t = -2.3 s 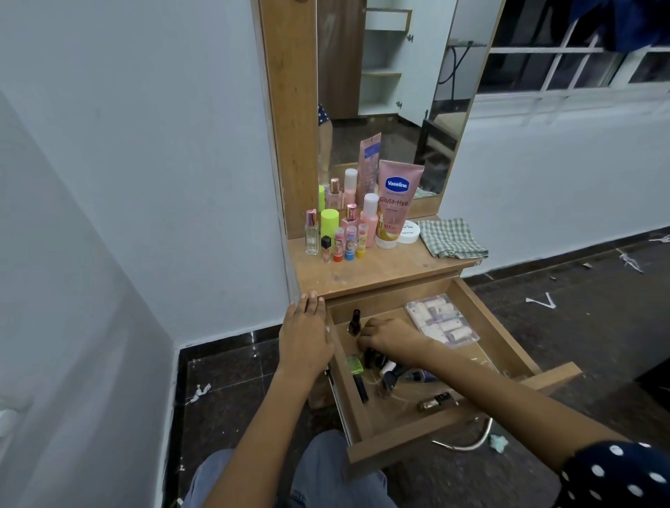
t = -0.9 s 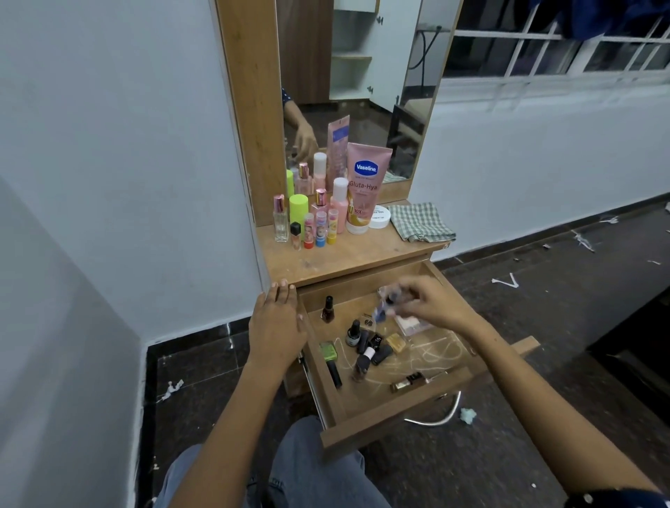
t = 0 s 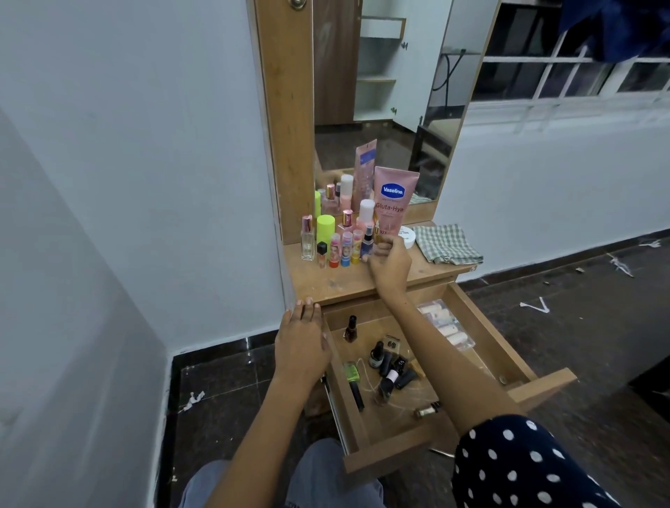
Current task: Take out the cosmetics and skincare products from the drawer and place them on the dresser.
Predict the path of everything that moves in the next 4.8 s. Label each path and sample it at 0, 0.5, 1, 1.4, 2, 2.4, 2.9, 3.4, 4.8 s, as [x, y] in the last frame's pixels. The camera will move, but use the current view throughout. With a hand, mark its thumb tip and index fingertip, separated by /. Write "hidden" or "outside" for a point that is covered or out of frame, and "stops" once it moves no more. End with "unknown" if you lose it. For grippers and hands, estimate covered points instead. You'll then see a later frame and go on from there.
pale blue nail polish with black cap: [377, 355] [377, 355] [358, 303] [301, 264] stops
dark red nail polish with black cap: [351, 330] [351, 330] [351, 330] [351, 330] [351, 330] [352, 326] [319, 267] stops
green nail polish with black cap: [353, 380] [353, 380] [353, 380] [353, 380] [353, 380] [353, 380] [353, 380] [353, 380] [334, 263]
right hand: [367, 258]/[379, 242] [394, 364]/[394, 346] [350, 313]/[358, 304] [298, 275]/[305, 264] [357, 324]/[374, 319] [347, 327]/[356, 328] [317, 270]/[324, 267] [354, 340]/[347, 333] [327, 275]/[339, 258]

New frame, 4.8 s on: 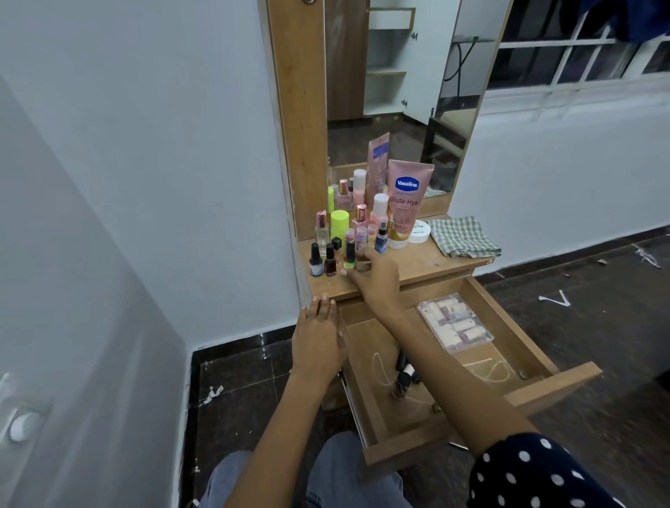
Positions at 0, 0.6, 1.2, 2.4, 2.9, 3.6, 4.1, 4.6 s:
glitter nail polish with dark cap: [401, 385] [401, 385] [386, 325] [364, 254] stops
square beige nail polish with black cap: [405, 349] [405, 349] [405, 349] [405, 349] [391, 347] [328, 268] stops
dark nail polish with white cap: [409, 370] [409, 370] [409, 370] [409, 370] [409, 370] [409, 370] [409, 370] [399, 386]
left hand: [339, 323]/[332, 289] [339, 323]/[333, 289] [340, 322]/[333, 288] [340, 323]/[333, 290] [340, 322]/[333, 289] [337, 330]/[332, 292] [337, 335]/[331, 305] [338, 329]/[332, 296]
right hand: [342, 270]/[354, 253] [385, 335]/[388, 323] [385, 339]/[385, 332] [419, 342]/[409, 330] [400, 342]/[389, 330] [318, 283]/[336, 272] [419, 349]/[402, 343] [401, 380]/[390, 375]

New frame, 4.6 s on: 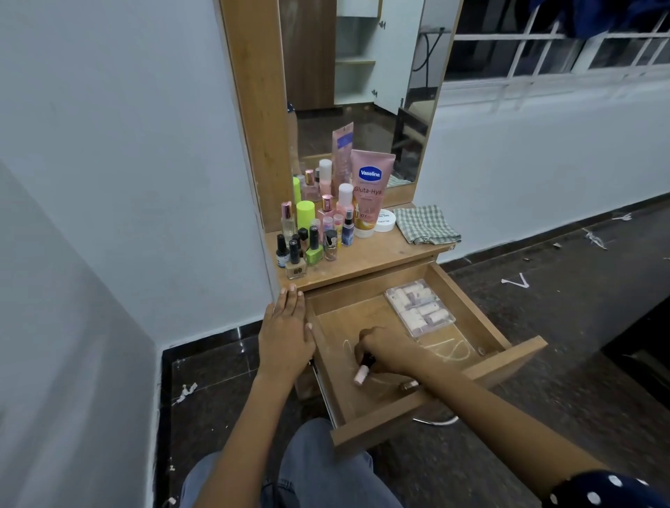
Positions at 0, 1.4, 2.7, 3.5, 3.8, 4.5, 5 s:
dark nail polish with white cap: [364, 369] [312, 260] stops
yellow nail polish with black cap: hidden [394, 350] [325, 258] stops
small glass vial with dark cap: [410, 385] [410, 385] [410, 385] [398, 360] [374, 334] [353, 266] [343, 256]
left hand: [307, 318]/[300, 286] [307, 318]/[300, 285] [307, 315]/[299, 285] [306, 319]/[296, 297] [308, 319]/[296, 300] [311, 310]/[300, 279] [310, 311]/[300, 280]
right hand: [370, 364]/[359, 360] [407, 348]/[388, 342] [376, 327]/[370, 319] [417, 378]/[398, 358] [377, 345]/[373, 340] [344, 264]/[348, 260] [338, 267]/[343, 253]

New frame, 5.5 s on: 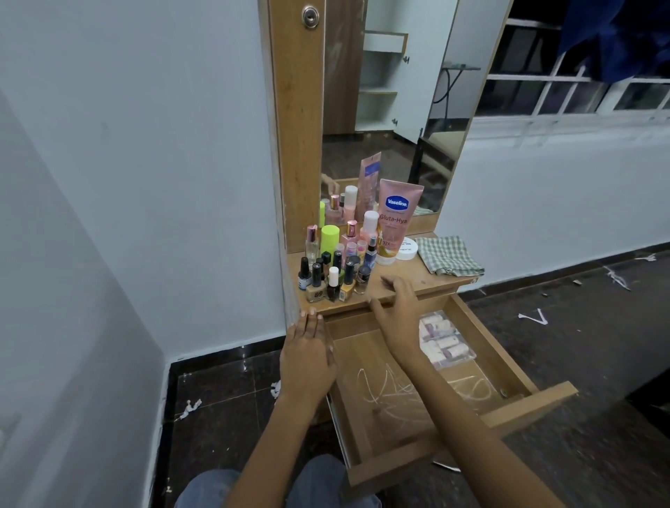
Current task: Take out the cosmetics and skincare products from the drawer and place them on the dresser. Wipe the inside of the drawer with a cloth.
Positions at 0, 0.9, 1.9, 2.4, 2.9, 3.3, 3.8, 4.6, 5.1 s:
clear plastic cosmetics case: [441, 340] [416, 340] [403, 288] [404, 283] [406, 282] [403, 278] stops
left hand: [329, 336]/[320, 304] [327, 349]/[315, 322] [333, 338]/[319, 306] [333, 338]/[319, 307] [333, 340]/[320, 306] [334, 340]/[320, 307] [333, 342]/[319, 310] [328, 350]/[314, 327] [331, 347]/[313, 333]
right hand: [370, 298]/[381, 280] [392, 368]/[430, 336] [382, 308]/[420, 283] [391, 302]/[407, 283] [398, 313]/[401, 294] [394, 307]/[399, 288] [392, 301]/[397, 283] [443, 276]/[445, 262] [442, 286]/[443, 264]

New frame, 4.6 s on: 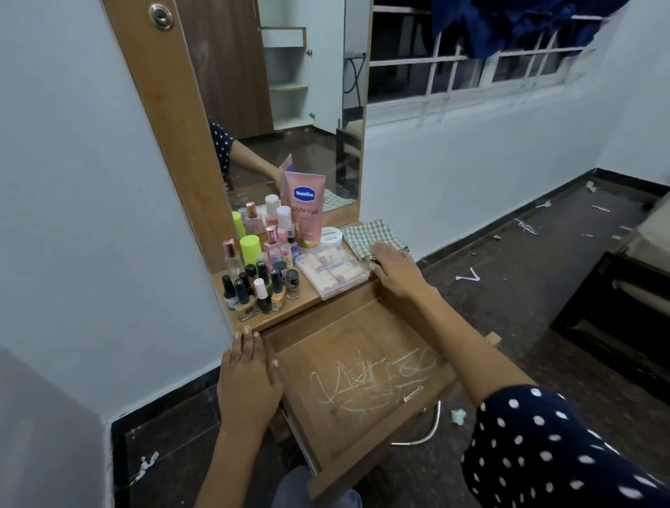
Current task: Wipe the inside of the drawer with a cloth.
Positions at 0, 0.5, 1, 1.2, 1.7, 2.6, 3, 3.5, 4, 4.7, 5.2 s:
green checkered cloth: [373, 239] [381, 248] [408, 260] [399, 291] [360, 342] [319, 337] [321, 362] [317, 358] [335, 352] [370, 331] [345, 343]
left hand: [270, 365]/[253, 345] [272, 362]/[254, 351] [271, 360]/[254, 334] [279, 379]/[261, 362] [301, 398]/[280, 349] [314, 405]/[283, 350] [311, 403]/[282, 348] stops
right hand: [372, 262]/[372, 248] [373, 272]/[371, 250] [415, 257]/[411, 263] [413, 285]/[403, 280] [374, 330]/[363, 324] [332, 341]/[328, 336] [316, 386]/[308, 361] [304, 387]/[297, 358] [313, 377]/[311, 345] [347, 346]/[350, 320] [336, 372]/[327, 339]

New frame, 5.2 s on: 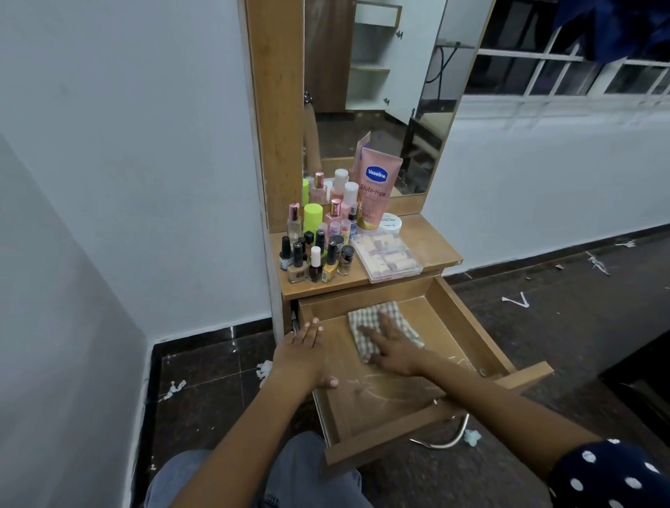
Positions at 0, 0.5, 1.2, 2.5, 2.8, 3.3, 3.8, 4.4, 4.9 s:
green checkered cloth: [382, 330] [386, 332] [430, 344] [352, 344] [372, 375] [363, 383] [377, 379] [415, 368] [396, 379]
right hand: [366, 355]/[363, 322] [366, 359]/[368, 323] [398, 338]/[428, 324] [341, 358]/[330, 333] [387, 384]/[358, 383] [350, 396]/[353, 409] [365, 376]/[368, 397] [398, 334]/[413, 364] [353, 355]/[396, 345]

